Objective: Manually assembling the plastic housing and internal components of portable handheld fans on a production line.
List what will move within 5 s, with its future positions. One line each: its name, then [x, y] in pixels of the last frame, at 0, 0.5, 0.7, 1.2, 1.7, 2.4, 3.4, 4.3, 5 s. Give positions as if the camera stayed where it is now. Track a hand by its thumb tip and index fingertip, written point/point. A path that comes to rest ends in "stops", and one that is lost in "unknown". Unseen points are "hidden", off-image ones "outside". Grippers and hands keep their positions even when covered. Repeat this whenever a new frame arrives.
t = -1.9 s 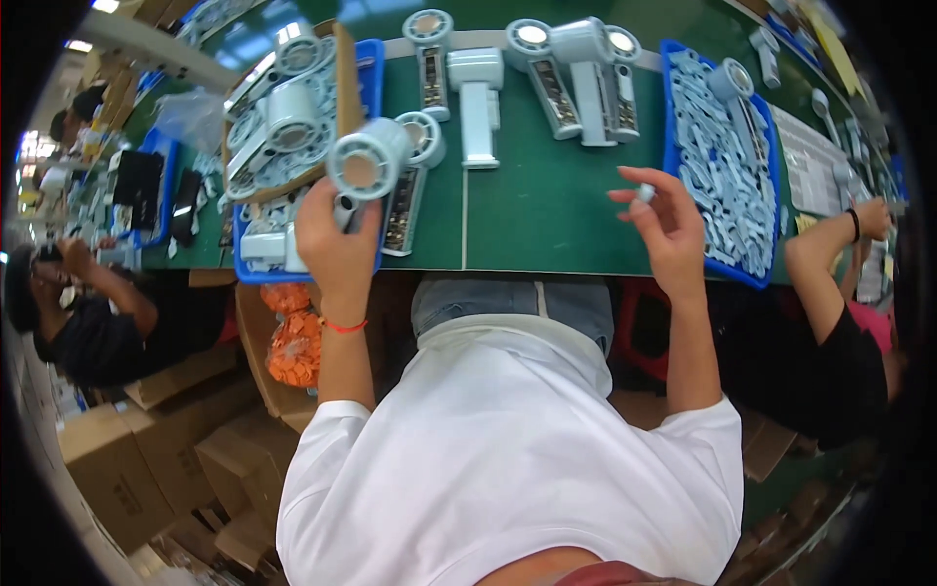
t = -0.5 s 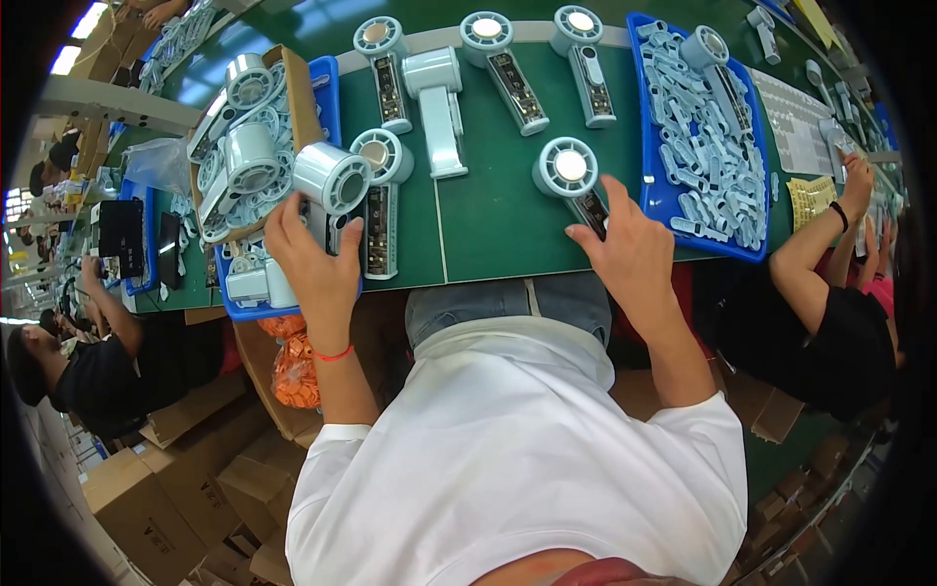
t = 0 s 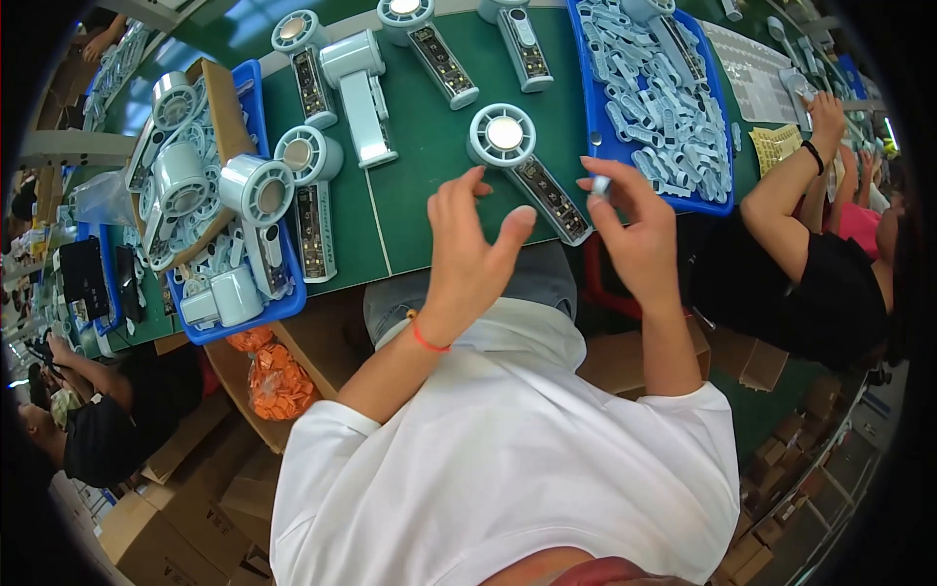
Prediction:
light blue handheld fan: [524, 166] [477, 154] [458, 153] [489, 159] [494, 160] [496, 156] [511, 164] [482, 194] [478, 197]
small light blue cover plate: [600, 186] [544, 196] [522, 186] [514, 194] [514, 192] [513, 187] [524, 189] hidden hidden
left hand: [532, 226]/[482, 177] [503, 203]/[460, 144] [501, 208]/[460, 139] [523, 223]/[480, 150] [518, 217]/[469, 144] [516, 209]/[477, 153] [523, 231]/[490, 137] [483, 231]/[486, 175] [481, 223]/[484, 176]
right hand: [592, 204]/[585, 166] [537, 208]/[545, 167] [531, 192]/[524, 150] [515, 193]/[521, 168] [514, 195]/[526, 177] [510, 183]/[525, 176] [488, 196]/[493, 151] [517, 224]/[501, 168] [508, 219]/[500, 175]

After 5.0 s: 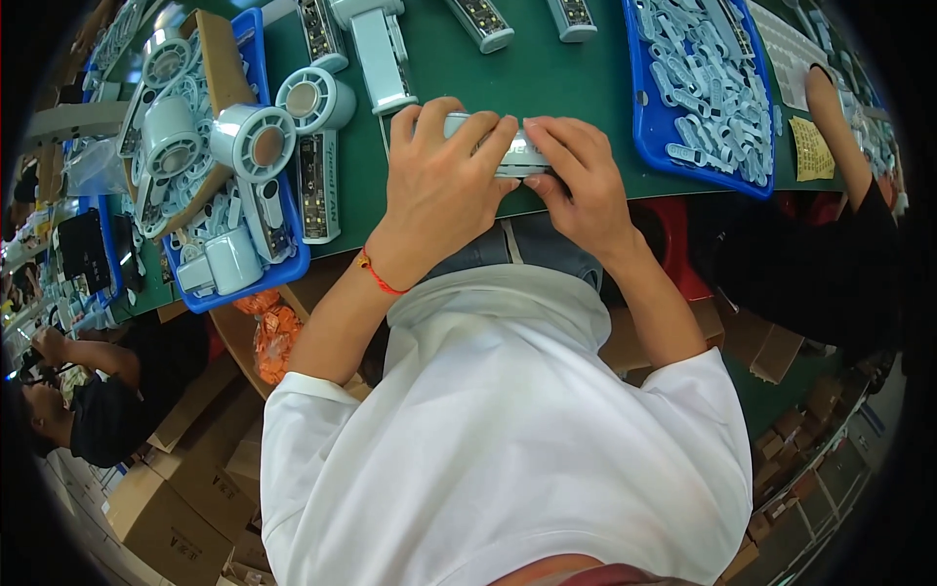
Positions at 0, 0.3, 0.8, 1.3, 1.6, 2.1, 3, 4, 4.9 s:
light blue handheld fan: [501, 149] [501, 143] [494, 58] outside outside outside hidden hidden hidden
light blue handheld fan: [476, 15] [476, 15] [476, 15] [476, 15] [476, 15] outside [444, 118] [507, 106] [526, 104]
small light blue cover plate: hidden hidden hidden hidden hidden hidden [553, 129] [541, 147] [538, 141]
left hand: [503, 179]/[509, 125] [509, 174]/[505, 114] [535, 114]/[501, 66] outside outside outside [498, 171]/[466, 110] [555, 189]/[485, 91] [543, 170]/[497, 95]
right hand: [534, 175]/[528, 126] [537, 172]/[530, 122] [656, 101]/[657, 77] [659, 97]/[654, 74] [659, 81]/[657, 57] [674, 62]/[680, 37] [549, 150]/[523, 122] [544, 156]/[547, 130] [536, 140]/[550, 138]

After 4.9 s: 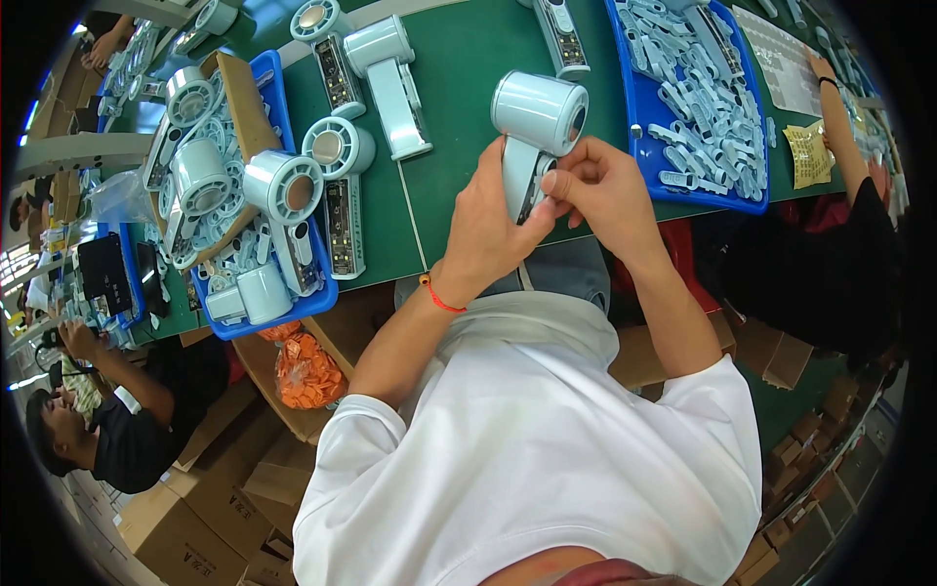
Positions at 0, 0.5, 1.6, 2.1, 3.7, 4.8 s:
light blue handheld fan: [531, 146] [539, 146] [523, 128] [534, 140] [555, 156] [568, 166]
small light blue cover plate: [543, 179] [550, 183] [559, 170] [554, 177] [556, 193] hidden
left hand: [549, 205]/[505, 136] [564, 213]/[511, 134] [563, 214]/[507, 122] [557, 211]/[507, 128] [560, 215]/[543, 153] [511, 231]/[524, 222]
right hand: [542, 178]/[554, 174] [554, 182]/[564, 185] [559, 178]/[556, 141] [556, 178]/[562, 169] [568, 175]/[538, 134] [517, 163]/[508, 137]

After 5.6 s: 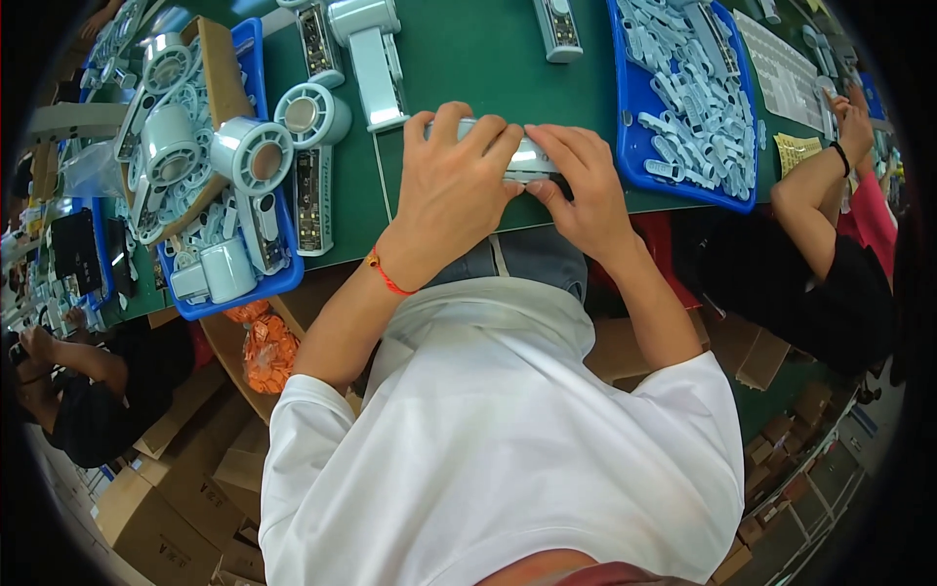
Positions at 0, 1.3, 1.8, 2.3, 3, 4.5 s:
light blue handheld fan: [502, 152] outside outside outside hidden hidden
light blue handheld fan: hidden outside outside [463, 22] [463, 22] hidden
light blue handheld fan: hidden outside outside [361, 168] [419, 200] [415, 164]
left hand: [511, 185]/[514, 137] outside unknown
right hand: [537, 186]/[533, 133] outside outside [667, 31]/[661, 16] [539, 213]/[539, 205] [537, 196]/[504, 181]

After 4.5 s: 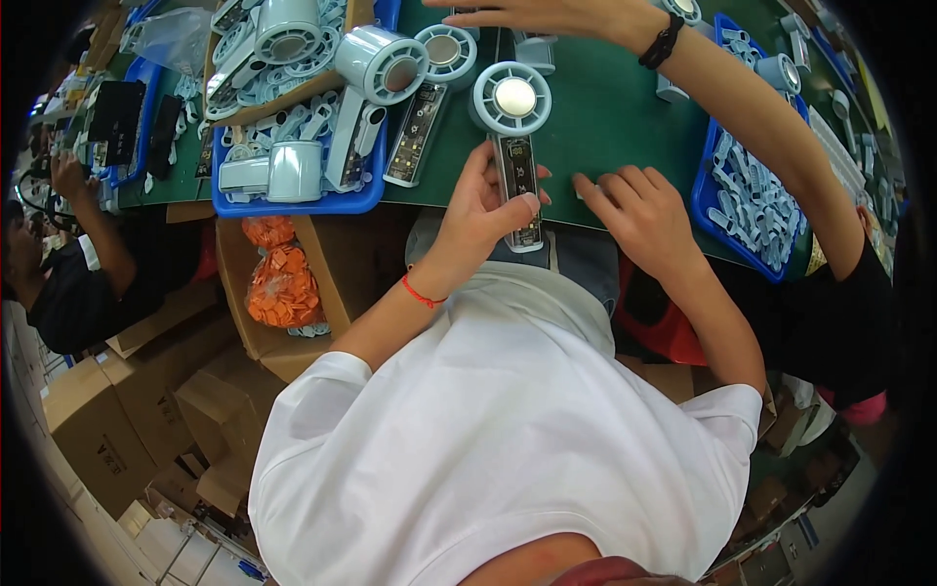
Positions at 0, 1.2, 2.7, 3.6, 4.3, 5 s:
light blue handheld fan: [514, 139] [577, 144] [599, 152] [609, 153] [660, 181] [602, 179]
left hand: [535, 200]/[517, 140] [591, 218]/[555, 126] [595, 214]/[578, 149] [598, 212]/[585, 130] outside [619, 33]/[615, 23]
right hand: [613, 206]/[591, 182] [592, 188]/[599, 173] [606, 177]/[607, 197] [598, 187]/[591, 147] [612, 159]/[626, 149] [620, 227]/[630, 151]

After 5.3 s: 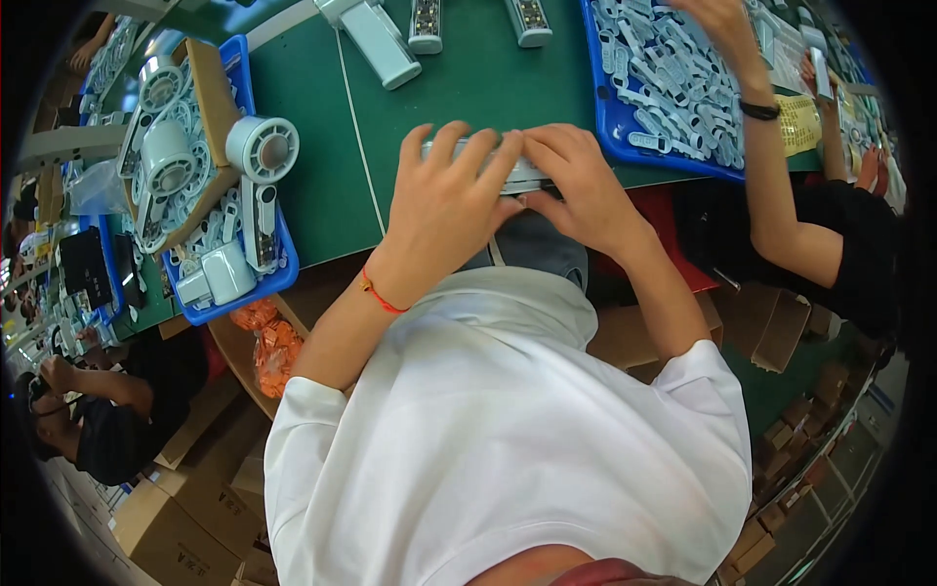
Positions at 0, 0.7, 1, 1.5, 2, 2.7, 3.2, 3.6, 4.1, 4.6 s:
light blue handheld fan: [501, 166] [495, 169] [496, 166] [493, 163] [496, 170] [508, 139] [491, 135] [624, 135] [543, 179] [581, 208]
light blue handheld fan: hidden hidden hidden hidden hidden hidden hidden outside outside [298, 15]
left hand: [511, 193]/[518, 148] [499, 188]/[496, 145] [484, 181]/[492, 153] [485, 174]/[490, 153] [483, 177]/[487, 161] [495, 188]/[437, 124] [479, 165]/[484, 137] outside outside [347, 54]/[333, 50]
right hand: [536, 195]/[515, 133] [527, 190]/[516, 141] [528, 194]/[515, 143] [528, 190]/[514, 140] [523, 189]/[515, 142] [525, 202]/[543, 129] [486, 195]/[512, 113] [549, 129]/[566, 90] [521, 147]/[506, 154] [524, 202]/[535, 180]

